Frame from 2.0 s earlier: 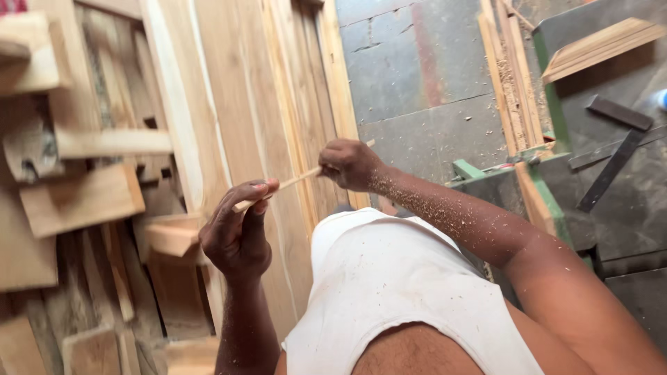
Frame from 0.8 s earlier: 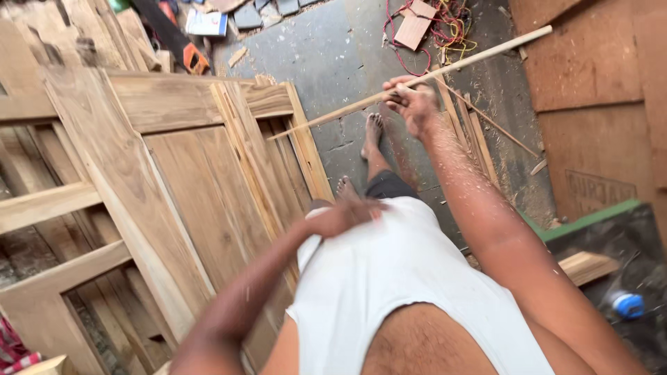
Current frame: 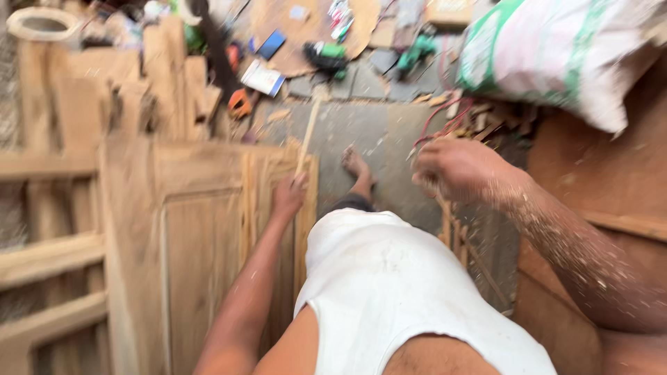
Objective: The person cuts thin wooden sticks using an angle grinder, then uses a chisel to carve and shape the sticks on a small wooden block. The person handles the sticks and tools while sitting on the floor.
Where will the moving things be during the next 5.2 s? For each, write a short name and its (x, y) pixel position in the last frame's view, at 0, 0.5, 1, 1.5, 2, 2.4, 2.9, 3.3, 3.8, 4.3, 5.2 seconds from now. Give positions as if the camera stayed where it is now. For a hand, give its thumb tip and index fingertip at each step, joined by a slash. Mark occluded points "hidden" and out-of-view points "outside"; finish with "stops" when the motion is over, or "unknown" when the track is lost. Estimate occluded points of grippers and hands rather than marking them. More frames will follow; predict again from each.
long thin wooden stick: (299, 172) (284, 248) (268, 258) (257, 295) (209, 349) (179, 366) (172, 363) (186, 363) (192, 367) (204, 362) (224, 204)
left hand: (304, 179)/(306, 179) (288, 243)/(294, 239) (271, 261)/(282, 255) (242, 279)/(241, 273) (191, 306)/(197, 297) (181, 302)/(190, 293) (185, 284)/(193, 284) (186, 281)/(196, 289) (191, 282)/(202, 286) (203, 282)/(210, 282) (237, 171)/(238, 171)
right hand: (418, 182)/(422, 173) (312, 255)/(309, 247) (332, 87)/(326, 93) (290, 195)/(279, 182) (177, 245)/(152, 233) (187, 259)/(174, 245) (191, 266)/(182, 253) (251, 177)/(254, 162) (354, 152)/(359, 142) (346, 184)/(358, 169) (338, 71)/(341, 76)

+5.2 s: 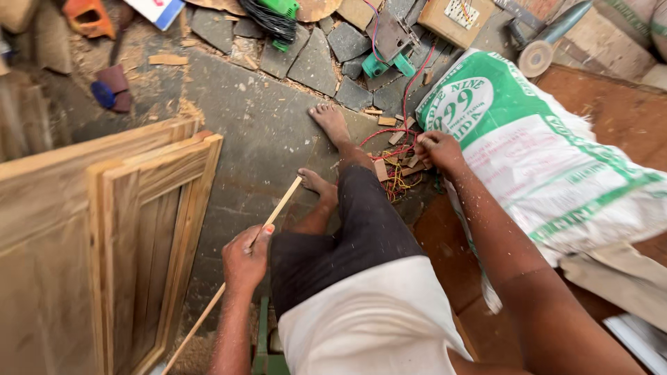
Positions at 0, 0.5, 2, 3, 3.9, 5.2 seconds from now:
long thin wooden stick: (229, 279) (246, 147) (220, 153) (222, 158) (228, 155) (223, 161)
green handheld power cutter: (390, 50) (390, 50) (313, 85) (303, 87) (314, 84) (306, 92)
left hand: (267, 229)/(263, 226) (282, 101)/(278, 104) (267, 82)/(264, 84) (269, 81)/(268, 86) (265, 85)/(264, 88) (271, 81)/(269, 81)
right hand: (421, 137)/(418, 142) (420, 56)/(405, 65) (325, 77)/(325, 70) (312, 79)/(313, 73) (335, 72)/(335, 69) (322, 83)/(319, 77)

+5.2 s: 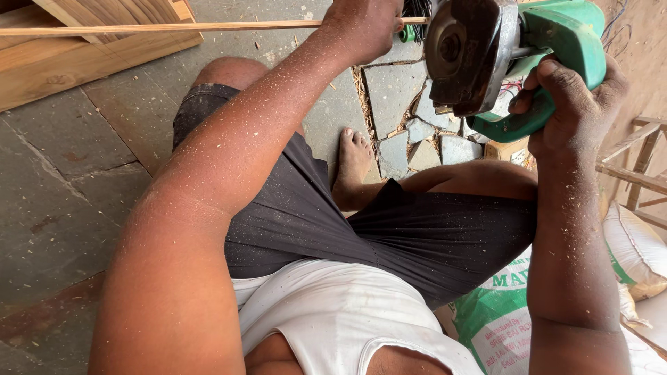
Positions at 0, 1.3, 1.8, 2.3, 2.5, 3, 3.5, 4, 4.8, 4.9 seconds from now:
long thin wooden stick: (208, 26) (248, 48) (270, 97) (262, 78) (243, 69) (243, 69) (243, 69) outside outside outside
green handheld power cutter: (511, 57) (559, 69) (540, 120) (544, 126) (537, 113) (504, 75) (520, 51) (531, 30) stops
short pale wooden stick piece: hidden (380, 66) hidden hidden hidden (330, 70) (347, 54) (338, 65) stops
left hand: (398, 22)/(391, 21) (377, 21)/(374, 24) (359, 68)/(357, 68) (352, 88)/(347, 83) (342, 79)/(340, 76) (297, 70)/(298, 62) (313, 63)/(309, 56) (382, 5)/(380, 2) (403, 13)/(398, 8) (405, 13)/(403, 12)
right hand: (549, 71)/(542, 62) (612, 80)/(599, 86) (613, 168)/(594, 169) (594, 165)/(580, 168) (584, 148)/(571, 152) (562, 88)/(552, 95) (577, 57)/(560, 75) (563, 40)/(560, 34) (553, 38)/(554, 31) (552, 36)/(552, 28)

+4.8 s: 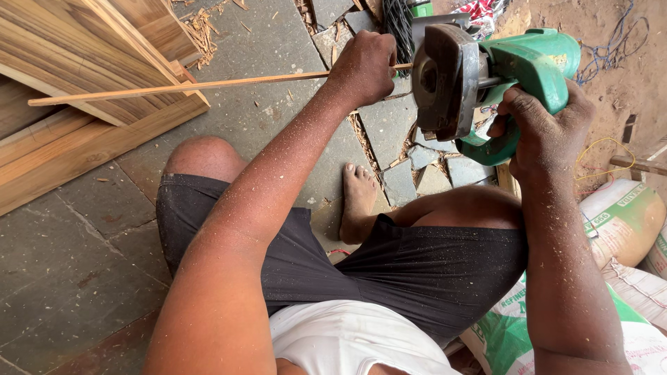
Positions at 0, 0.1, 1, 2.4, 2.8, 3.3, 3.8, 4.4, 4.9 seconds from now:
long thin wooden stick: (224, 83) (236, 87) (245, 136) (286, 76) (267, 107) (273, 115) (287, 69) (298, 65) (293, 74)
green handheld power cutter: (492, 85) (492, 85) (504, 79) (501, 74) (507, 77) (493, 73) (472, 78) (475, 78) (480, 70)
left hand: (390, 71)/(384, 69) (392, 69)/(390, 70) (283, 116)/(275, 107) (378, 71)/(381, 76) (313, 104)/(316, 95) (286, 105)/(283, 102) (307, 70)/(313, 62) (353, 58)/(360, 58) (350, 75)/(359, 67)
right hand: (513, 92)/(516, 83) (511, 91)/(514, 81) (572, 90)/(564, 98) (514, 83)/(518, 75) (540, 82)/(537, 74) (530, 88)/(531, 76) (500, 89)/(500, 83) (497, 84)/(498, 76) (504, 77)/(504, 66)

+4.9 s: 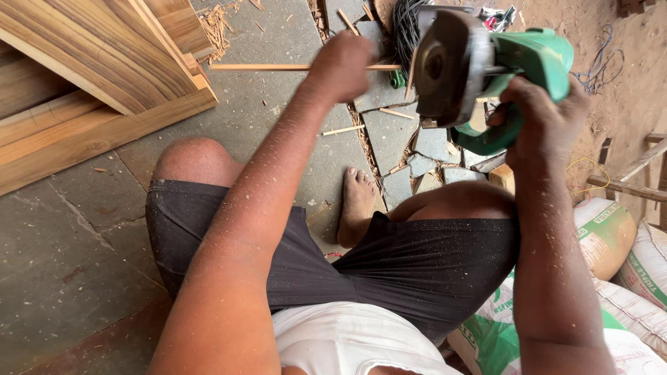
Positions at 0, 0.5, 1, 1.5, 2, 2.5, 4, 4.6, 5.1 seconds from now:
long thin wooden stick: (304, 67) (252, 107) (233, 101) (217, 100) (202, 101) (197, 98) (210, 116) outside (229, 19)
green handheld power cutter: (492, 73) (548, 121) (556, 189) (509, 178) (502, 171) stops
short pale wooden stick piece: (343, 129) (343, 129) (343, 129) (343, 129) (343, 129) (327, 126) (248, 103) hidden hidden
bunch of short wooden sticks: hidden hidden hidden hidden hidden hidden (333, 35) (344, 81) (303, 68)
left hand: (360, 72)/(369, 65) (297, 98)/(297, 93) (277, 90)/(280, 80) (260, 93)/(265, 83) (232, 92)/(226, 68) (310, 137)/(309, 131) (231, 119)/(223, 111) outside (293, 84)/(305, 76)
right hand: (515, 80)/(515, 70) (571, 169)/(562, 167) (486, 236)/(482, 233) (464, 225)/(459, 226) (429, 199)/(435, 200) (377, 122)/(379, 117) (342, 41)/(348, 42) (338, 85)/(343, 78) (310, 71)/(318, 41)

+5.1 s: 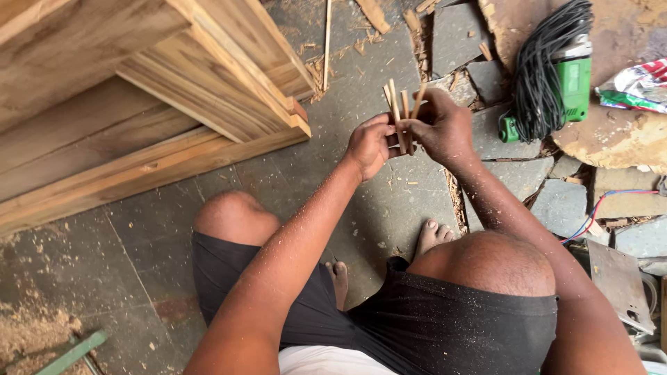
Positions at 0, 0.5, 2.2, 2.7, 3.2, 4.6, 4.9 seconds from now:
bunch of short wooden sticks: (400, 117) (382, 109) hidden hidden outside (226, 218) (229, 216)
small wooden block: hidden hidden outside outside outside (456, 68) (456, 68)
wide chisel with wooden handle: hidden hidden hidden hidden hidden (489, 56) (424, 46)
left hand: (390, 128)/(403, 122) (389, 125)/(393, 118) outside unknown
right hand: (402, 123)/(417, 96) (434, 183)/(404, 156) outside unknown

